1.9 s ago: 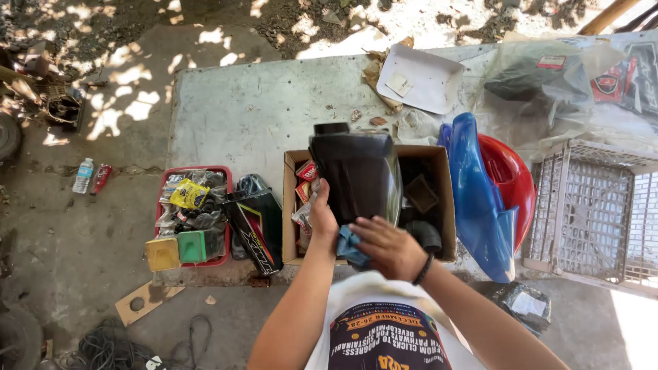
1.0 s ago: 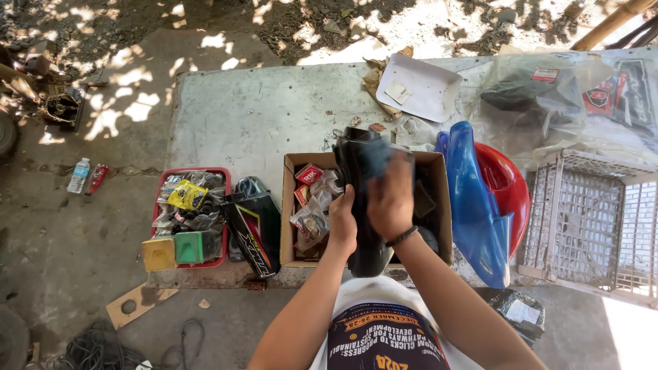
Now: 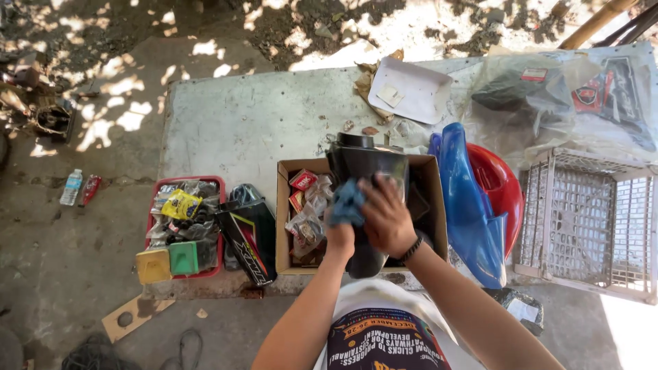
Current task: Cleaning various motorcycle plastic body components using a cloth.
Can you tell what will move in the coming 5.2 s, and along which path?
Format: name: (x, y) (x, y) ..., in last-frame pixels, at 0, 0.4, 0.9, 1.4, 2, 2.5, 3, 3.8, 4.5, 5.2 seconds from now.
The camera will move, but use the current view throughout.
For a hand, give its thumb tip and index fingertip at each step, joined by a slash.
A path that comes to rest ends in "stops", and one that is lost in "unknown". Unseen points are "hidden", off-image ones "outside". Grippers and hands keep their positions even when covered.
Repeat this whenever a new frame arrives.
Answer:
glossy black plastic motorcycle cover: (367, 201) (354, 189) (349, 192) (365, 202) (360, 185) (368, 191) (367, 189) (346, 148) (346, 159) (352, 158)
blue cleaning cloth: (350, 203) (354, 211) (388, 211) (384, 169) (387, 198) (392, 190) (391, 185) (333, 165) (345, 149) (344, 154)
left hand: (347, 185)/(346, 213) (328, 184)/(329, 177) (315, 179)/(310, 194) (347, 195)/(359, 211) (336, 185)/(353, 188) (349, 184)/(346, 177) (347, 183)/(350, 178) (317, 153)/(324, 151) (322, 158)/(330, 155) (324, 152)/(328, 153)
right hand: (362, 213)/(353, 198) (363, 231)/(366, 207) (380, 228)/(388, 214) (384, 181)/(391, 162) (380, 215)/(396, 190) (390, 204)/(402, 179) (390, 199)/(399, 174) (340, 179)/(337, 159) (349, 164)/(351, 143) (356, 169)/(350, 146)

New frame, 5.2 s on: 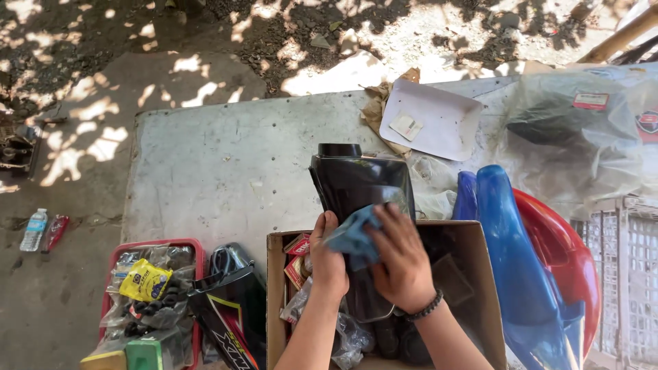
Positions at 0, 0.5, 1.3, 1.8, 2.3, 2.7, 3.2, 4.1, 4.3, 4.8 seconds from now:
glossy black plastic motorcycle cover: (365, 224) (376, 239) (385, 271) (368, 306) (378, 320) (365, 313) (368, 295) (381, 318) (383, 332) (354, 298)
blue cleaning cloth: (357, 235) (370, 250) (365, 275) (392, 228) (417, 234) (385, 284) (376, 369) (456, 312) (429, 356) (420, 352)
left hand: (325, 220)/(330, 212) (334, 231)/(351, 228) (343, 258)/(342, 252) (333, 290)/(334, 274) (341, 301)/(339, 283) (319, 300)/(313, 275) (320, 298)/(327, 274) (372, 297)/(310, 276) (375, 324)/(310, 276) (289, 289)/(331, 245)
right hand: (375, 257)/(366, 226) (386, 273)/(380, 244) (376, 298)/(376, 266) (396, 249)/(404, 229) (422, 256)/(426, 232) (386, 312)/(394, 271) outside/(381, 362) (447, 324)/(451, 341) outside outside

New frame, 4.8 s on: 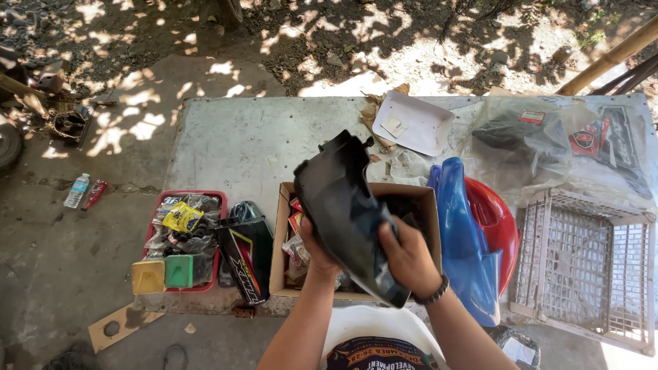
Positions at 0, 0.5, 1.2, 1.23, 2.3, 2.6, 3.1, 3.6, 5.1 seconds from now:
glossy black plastic motorcycle cover: (344, 216) (358, 232) (352, 232) (353, 232) (360, 228) (354, 235) (338, 224) (346, 216) (329, 214)
blue cleaning cloth: (378, 221) (330, 195) (343, 275) (339, 266) (332, 236) (349, 176) (311, 250) (314, 233) (321, 248)
left hand: (299, 221)/(332, 198) (300, 220)/(331, 203) (294, 213)/(323, 205) (297, 213)/(325, 205) (303, 204)/(330, 217) (302, 202)/(331, 211) (298, 199)/(330, 199) (292, 202)/(326, 195) (276, 209)/(311, 191)
right hand: (385, 227)/(375, 242) (330, 209)/(329, 193) (347, 286)/(343, 283) (343, 270)/(340, 268) (338, 241)/(324, 238) (345, 195)/(351, 172) (325, 270)/(313, 264) (321, 253)/(311, 231) (346, 270)/(328, 258)

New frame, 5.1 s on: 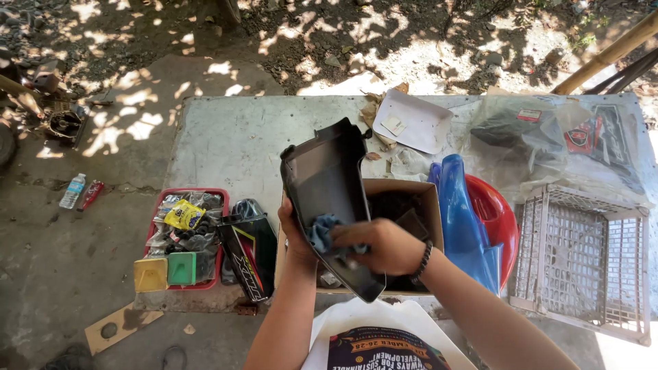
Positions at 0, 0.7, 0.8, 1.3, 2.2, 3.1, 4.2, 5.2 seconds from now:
glossy black plastic motorcycle cover: (333, 203) (360, 202) (358, 203) (362, 213) (371, 224) (383, 222) (397, 235) (389, 223)
blue cleaning cloth: (328, 234) (362, 261) (371, 267) (356, 213) (338, 256) (386, 248) (393, 248) (386, 257)
left hand: (280, 198)/(314, 180) (331, 201)/(349, 182) (319, 206)/(341, 195) (309, 200)/(339, 187) (313, 212)/(335, 205) (325, 202)/(361, 193) (342, 204)/(379, 200) (336, 200)/(366, 189)
right hand: (352, 257)/(334, 244) (352, 246)/(352, 246) (358, 262)/(359, 258) (369, 224)/(364, 222) (348, 258)/(341, 248) (400, 242)/(395, 237) (413, 238)/(404, 239) (399, 255)/(389, 248)

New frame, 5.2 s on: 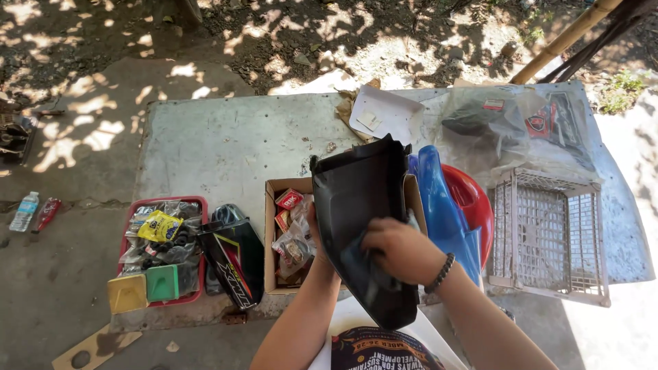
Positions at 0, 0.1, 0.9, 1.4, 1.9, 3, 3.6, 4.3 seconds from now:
glossy black plastic motorcycle cover: (363, 226) (371, 232) (383, 221) (384, 222) (382, 223) (390, 225) (389, 233) (400, 222)
blue cleaning cloth: (365, 259) (360, 235) (436, 189) (393, 182) (386, 182) (405, 177) (414, 171) (460, 158)
left hand: (309, 207)/(338, 194) (315, 212)/(347, 201) (349, 206)/(350, 192) (381, 220)/(371, 193) (373, 217)/(358, 191) (402, 224)/(401, 214) (402, 234)/(396, 228) (380, 241)/(376, 233)
right hand: (377, 256)/(367, 250) (375, 231)/(368, 226) (436, 191)/(429, 199) (372, 214)/(367, 197) (357, 223)/(359, 192) (369, 220)/(378, 214) (379, 214)/(385, 204) (404, 200)/(425, 200)

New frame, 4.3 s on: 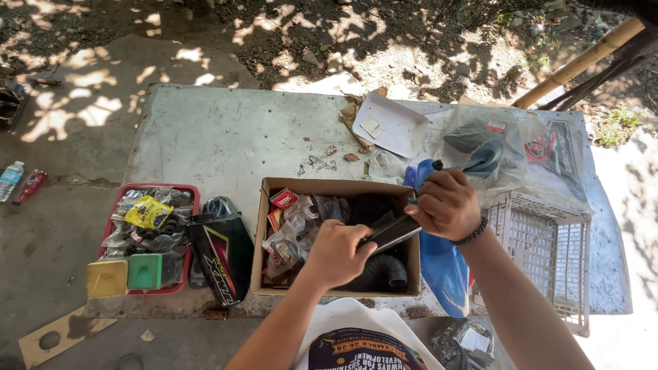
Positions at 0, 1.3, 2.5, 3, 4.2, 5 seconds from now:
glossy black plastic motorcycle cover: (396, 228) (400, 220) (405, 206) (399, 207) (406, 228) (400, 223)
blue cleaning cloth: (465, 170) (418, 202) (395, 230) (388, 223) hidden (440, 252)
left hand: (373, 245)/(369, 236) (364, 257)/(385, 237) (344, 192)/(360, 199) (347, 199)/(380, 201) (355, 239)/(367, 243) (361, 213)/(364, 212)
right hand: (403, 207)/(424, 208) (396, 230)/(387, 215) (359, 289)/(353, 257) (362, 281)/(360, 248) (469, 205)/(464, 194) (452, 227)/(434, 227)

